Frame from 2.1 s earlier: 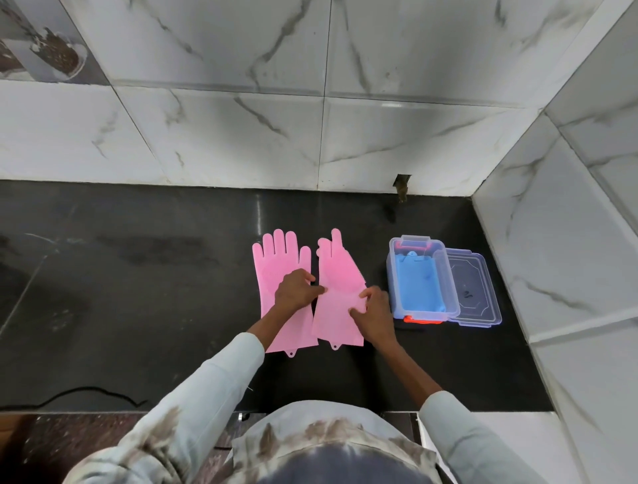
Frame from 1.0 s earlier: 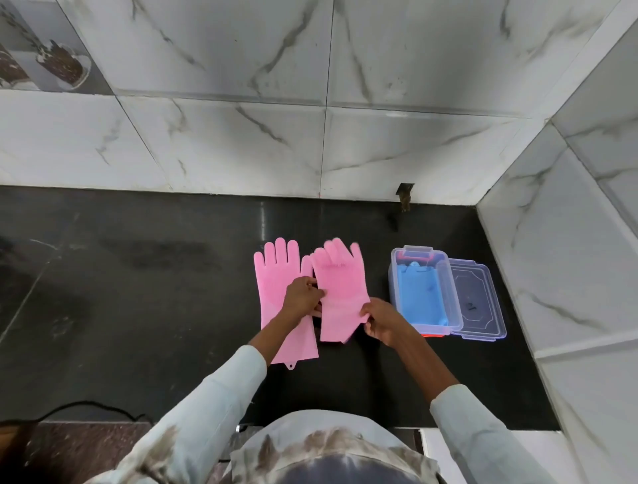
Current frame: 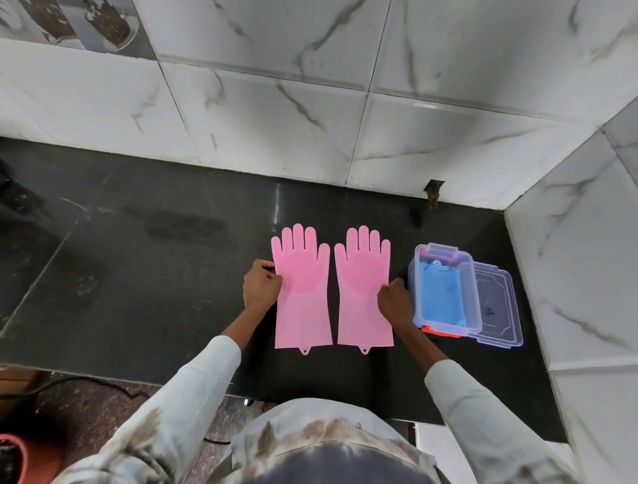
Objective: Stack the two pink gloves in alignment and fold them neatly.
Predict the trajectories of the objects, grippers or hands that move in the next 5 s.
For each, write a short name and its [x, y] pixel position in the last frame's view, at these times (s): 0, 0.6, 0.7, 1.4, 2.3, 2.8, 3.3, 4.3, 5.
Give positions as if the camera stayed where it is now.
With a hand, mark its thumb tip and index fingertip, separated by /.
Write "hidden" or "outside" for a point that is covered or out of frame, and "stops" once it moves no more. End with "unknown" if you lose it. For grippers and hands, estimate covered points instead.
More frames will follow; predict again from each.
pink silicone glove: [363, 289] [362, 289] [362, 289] [335, 277] [303, 288] stops
left hand: [276, 277]/[271, 268] [279, 268]/[272, 264] [276, 267]/[273, 264] [267, 271]/[277, 270] [277, 269]/[274, 274] [275, 270]/[273, 275] [277, 275]/[271, 269] [274, 289]/[270, 305] [290, 305]/[296, 281]
right hand: [389, 287]/[393, 289] [386, 281]/[392, 290] [387, 280]/[390, 288] [332, 262]/[336, 251] [330, 265]/[335, 267] [328, 263]/[334, 263] [328, 274]/[334, 280] [327, 303]/[325, 293] [339, 298]/[325, 292]

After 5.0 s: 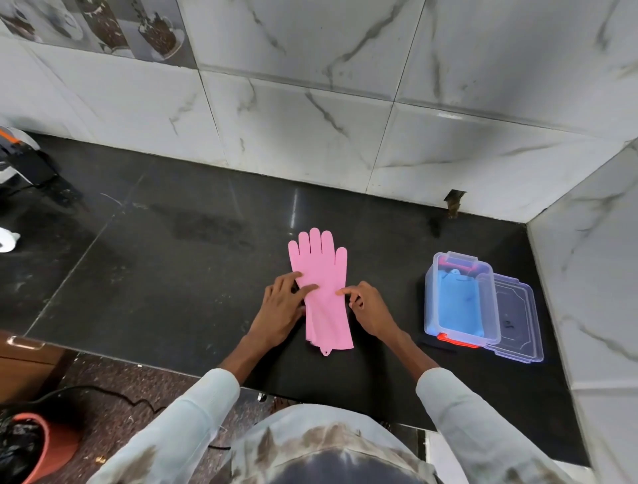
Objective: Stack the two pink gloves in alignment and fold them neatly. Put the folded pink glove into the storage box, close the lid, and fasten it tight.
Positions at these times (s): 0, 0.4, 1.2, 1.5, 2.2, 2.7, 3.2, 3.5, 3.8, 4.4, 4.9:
pink silicone glove: [323, 290] [323, 281] [317, 269] [315, 261] [314, 262] [315, 260] [329, 261] [373, 254] [442, 258] [509, 297] [512, 298]
pink silicone glove: [322, 292] [323, 284] [317, 270] [315, 261] [314, 262] [315, 260] [329, 261] [373, 254] [442, 258] [509, 297] [512, 298]
left hand: [307, 304]/[314, 281] [303, 289]/[314, 288] [289, 268]/[290, 282] [294, 262]/[291, 278] [299, 260]/[295, 253] [299, 255]/[299, 256] [324, 253]/[317, 250] [362, 246]/[359, 242] [420, 244]/[414, 240] [463, 276]/[447, 267] [470, 297]/[460, 258]
right hand: [356, 300]/[342, 294] [344, 309]/[339, 289] [340, 268]/[337, 276] [339, 257]/[343, 276] [338, 262]/[344, 266] [341, 258]/[348, 262] [348, 262]/[357, 261] [384, 244]/[375, 254] [449, 249]/[439, 259] [508, 280]/[513, 285] [481, 288]/[505, 278]

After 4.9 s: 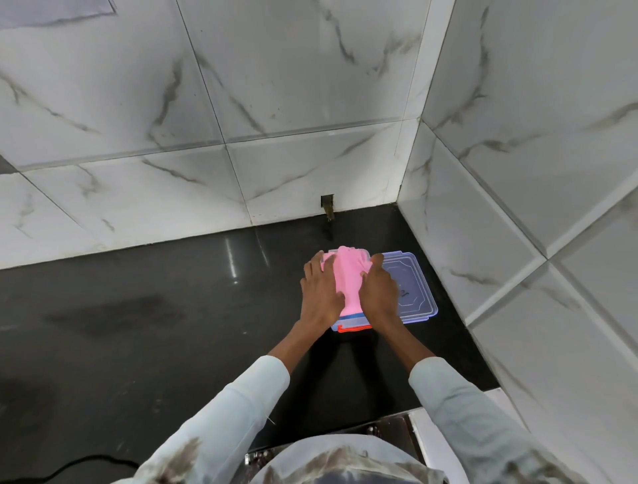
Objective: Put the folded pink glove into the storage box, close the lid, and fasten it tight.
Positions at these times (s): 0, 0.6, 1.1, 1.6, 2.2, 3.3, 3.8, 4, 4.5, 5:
pink silicone glove: [349, 278] [346, 273] [347, 283] [351, 292] stops
pink silicone glove: [349, 278] [346, 273] [347, 283] [351, 292] stops
clear plastic lid: [407, 287] [407, 287] [407, 287] [407, 287] [398, 286] [361, 254] [352, 286] stops
left hand: [349, 286]/[331, 256] [351, 303]/[351, 276] [346, 297]/[346, 278] [328, 281]/[324, 270] [330, 283]/[323, 286] [335, 265]/[347, 267] [328, 274]/[327, 263] [329, 281]/[326, 270] [331, 284]/[324, 281] [330, 281]/[325, 292]
right hand: [359, 274]/[376, 257] [342, 288]/[358, 262] [338, 302]/[349, 275] [388, 268]/[388, 264] [405, 298]/[425, 284] [340, 266]/[343, 262] [375, 275]/[375, 277] [374, 275]/[374, 278] [374, 278]/[377, 278] [374, 274]/[377, 283]

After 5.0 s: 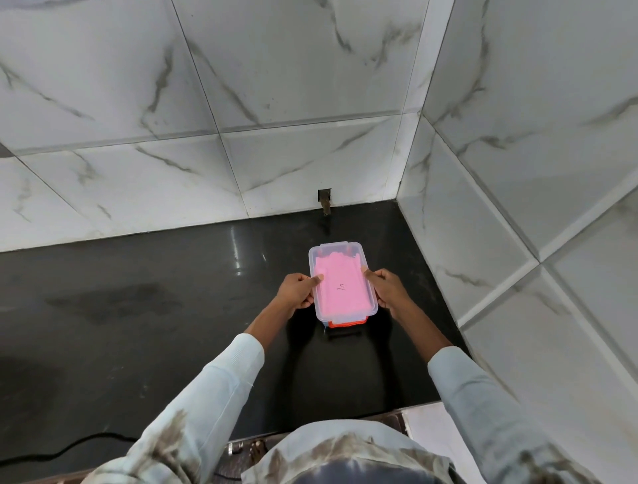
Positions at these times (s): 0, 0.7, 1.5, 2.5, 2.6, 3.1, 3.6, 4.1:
pink silicone glove: [342, 286] [342, 286] [342, 286] [342, 286] [342, 286] [342, 286] [335, 285] [386, 281]
pink silicone glove: [342, 286] [342, 286] [342, 286] [342, 286] [342, 286] [342, 286] [335, 285] [386, 281]
clear storage box with red latches: [343, 286] [342, 287] [340, 284] [343, 279] [343, 278] [344, 277] [344, 276] [393, 273]
clear plastic lid: [343, 282] [342, 282] [339, 280] [342, 280] [342, 279] [343, 278] [343, 278] [392, 273]
left hand: [319, 276]/[314, 287] [324, 278]/[314, 262] [352, 322]/[356, 290] [317, 239]/[319, 251] [318, 239]/[320, 246] [324, 244]/[322, 245] [320, 266]/[313, 272] [375, 263]/[365, 266]
right hand: [364, 270]/[367, 279] [369, 284]/[369, 309] [363, 287]/[364, 298] [349, 235]/[351, 249] [349, 235]/[349, 245] [328, 247]/[340, 236] [339, 272]/[347, 248] [391, 269]/[394, 243]

